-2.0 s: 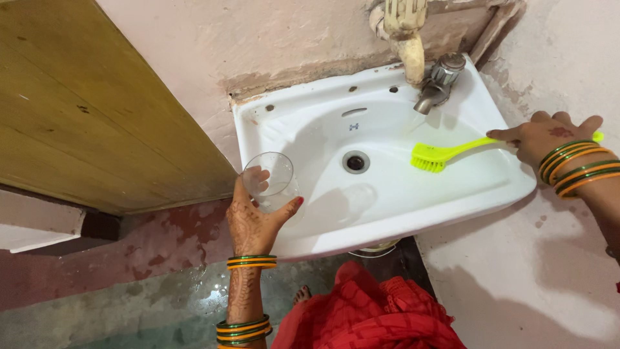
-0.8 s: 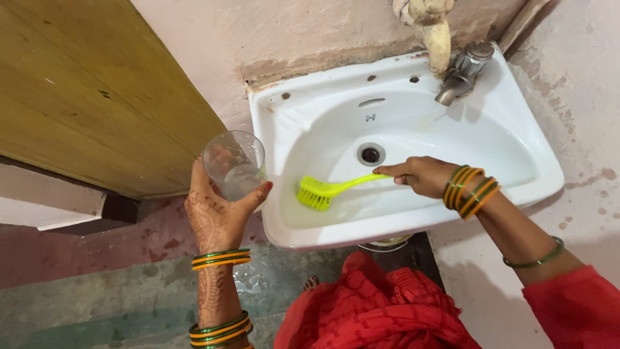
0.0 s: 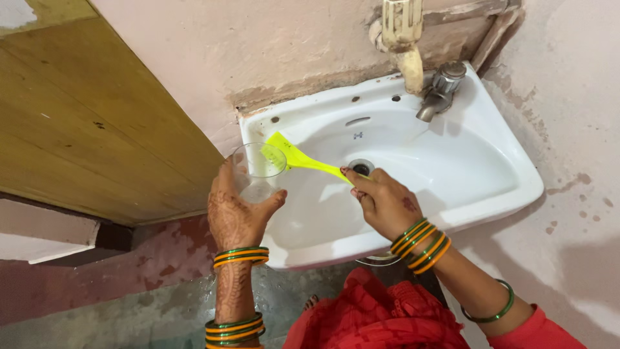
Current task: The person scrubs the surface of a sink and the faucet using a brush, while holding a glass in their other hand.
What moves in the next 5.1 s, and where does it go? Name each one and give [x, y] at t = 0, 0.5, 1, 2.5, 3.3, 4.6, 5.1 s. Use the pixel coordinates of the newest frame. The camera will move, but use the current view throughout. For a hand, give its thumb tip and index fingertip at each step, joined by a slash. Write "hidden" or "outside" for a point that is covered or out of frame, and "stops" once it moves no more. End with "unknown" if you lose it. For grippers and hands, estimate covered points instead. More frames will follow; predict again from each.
clear drinking glass: [259, 173] [283, 167] [351, 142] [487, 86] [484, 92] [300, 209] [304, 215]
neon yellow scrub brush: [315, 165] [402, 137] [518, 131] [511, 117] [515, 118] [391, 208] [439, 181]
left hand: [283, 195]/[240, 156] [306, 194]/[260, 142] [363, 173]/[331, 110] [504, 118]/[462, 77] [494, 129]/[461, 77] [322, 226]/[281, 190] [325, 231]/[282, 198]
right hand: [364, 195]/[344, 173] [438, 169]/[424, 149] [547, 180]/[552, 155] [539, 153]/[529, 129] [537, 156]/[527, 130] [430, 224]/[412, 206] [462, 198]/[450, 183]

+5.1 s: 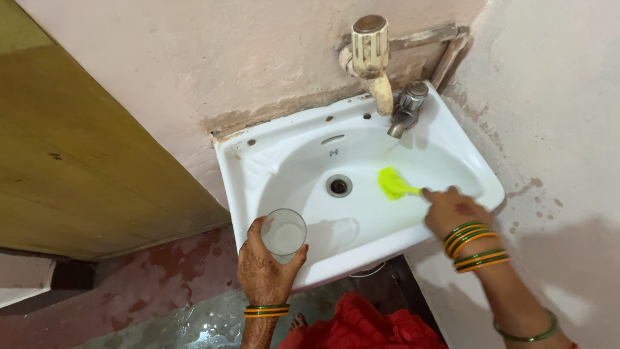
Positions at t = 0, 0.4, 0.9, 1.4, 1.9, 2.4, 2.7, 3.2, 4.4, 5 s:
clear drinking glass: [284, 235] [270, 202] [238, 150] [249, 149] [251, 146] stops
neon yellow scrub brush: [411, 190] [355, 215] [333, 220] [406, 185] [373, 199] [320, 223] [412, 180] [354, 199] [386, 182] [399, 181]
left hand: [306, 249]/[260, 219] [300, 219]/[248, 183] [269, 161]/[209, 137] [276, 158]/[228, 139] [283, 161]/[231, 140] [282, 161]/[234, 141] stops
right hand: [433, 205]/[421, 192] [395, 226]/[379, 214] [357, 237]/[352, 222] [427, 211]/[417, 191] [406, 221]/[389, 201] [361, 248]/[342, 228] [436, 199]/[427, 181] [380, 217]/[364, 198] [398, 197]/[389, 188] [417, 201]/[405, 185]

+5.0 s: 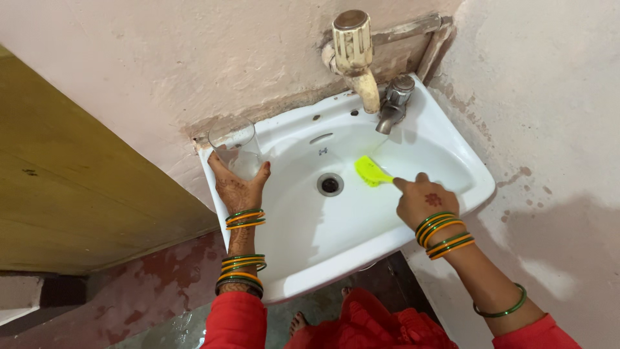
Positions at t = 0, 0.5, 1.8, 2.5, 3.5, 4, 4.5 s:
neon yellow scrub brush: [387, 178] [367, 164] [379, 167] [362, 168] [328, 193] [355, 172] [370, 169]
right hand: [406, 198]/[394, 181] [402, 168]/[381, 162] [409, 176]/[393, 166] [385, 180]/[372, 169] [356, 198]/[342, 186] [377, 184]/[370, 178] [388, 180]/[383, 174]

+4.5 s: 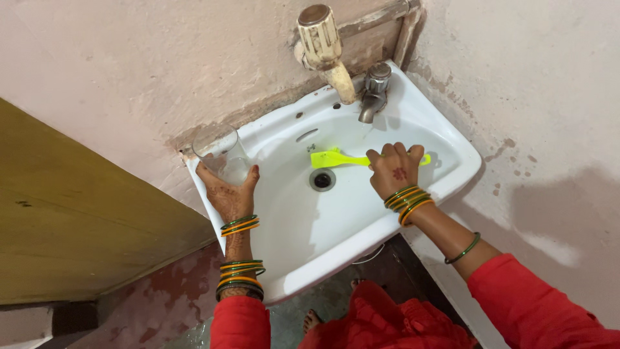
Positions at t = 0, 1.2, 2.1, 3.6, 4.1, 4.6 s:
neon yellow scrub brush: [356, 160] [296, 147] [305, 143] [358, 133] [348, 145] [276, 190]
right hand: [375, 169]/[370, 164] [327, 178]/[322, 156] [333, 179]/[325, 158] [371, 173]/[370, 154] [360, 181]/[357, 161] [304, 218]/[296, 197]

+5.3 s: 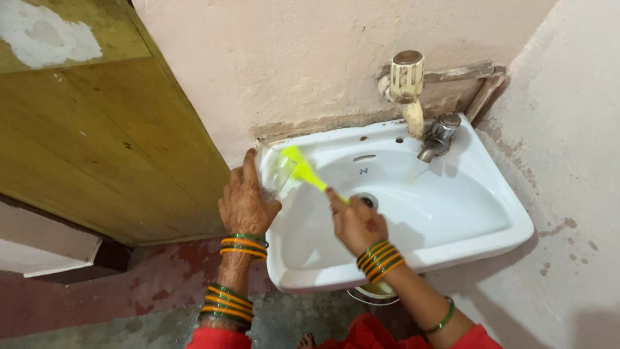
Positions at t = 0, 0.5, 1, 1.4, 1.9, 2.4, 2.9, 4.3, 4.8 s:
clear drinking glass: [272, 170] [281, 174] [275, 178] [279, 172] [276, 175] [296, 194] [308, 209] [336, 205] [366, 205]
neon yellow scrub brush: [314, 179] [322, 174] [308, 183] [306, 191] [324, 222] [347, 241] [344, 237] [375, 243] [439, 236]
left hand: [277, 205]/[251, 148] [285, 208]/[260, 153] [278, 217]/[254, 160] [285, 209]/[255, 147] [286, 204]/[251, 146] [309, 227]/[271, 167] [320, 241]/[284, 182] [335, 235]/[320, 178] [349, 232]/[359, 178]
right hand: [336, 211]/[328, 191] [347, 202]/[339, 184] [336, 214]/[327, 194] [332, 221]/[324, 202] [355, 250]/[346, 225] [383, 260]/[370, 248] [371, 253]/[361, 239] [408, 256]/[390, 242] [478, 260]/[455, 243]

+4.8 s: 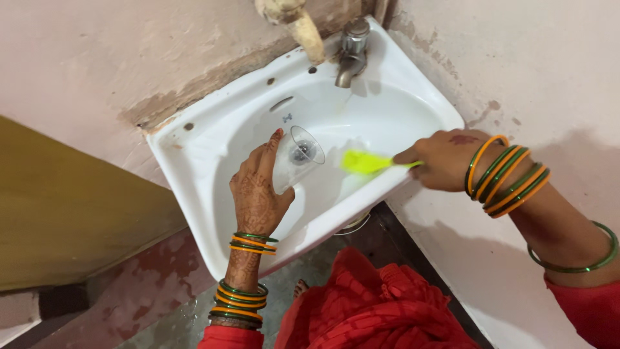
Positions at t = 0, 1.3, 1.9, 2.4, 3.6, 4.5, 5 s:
clear drinking glass: [295, 158] [313, 140] [279, 145] [262, 152] [228, 264] [276, 150] [286, 135]
neon yellow scrub brush: [381, 163] [338, 142] [319, 142] [306, 160] [328, 167] [299, 176] [301, 180]
left hand: [289, 192]/[277, 131] [285, 157]/[309, 111] [265, 174]/[271, 115] [248, 183]/[247, 122] [247, 266]/[211, 247] [300, 183]/[244, 113] [310, 164]/[260, 105]
right hand: [422, 175]/[398, 164] [372, 147]/[354, 142] [345, 151]/[328, 140] [334, 168]/[314, 158] [358, 162]/[333, 161] [318, 217]/[291, 195] [302, 224]/[285, 195]

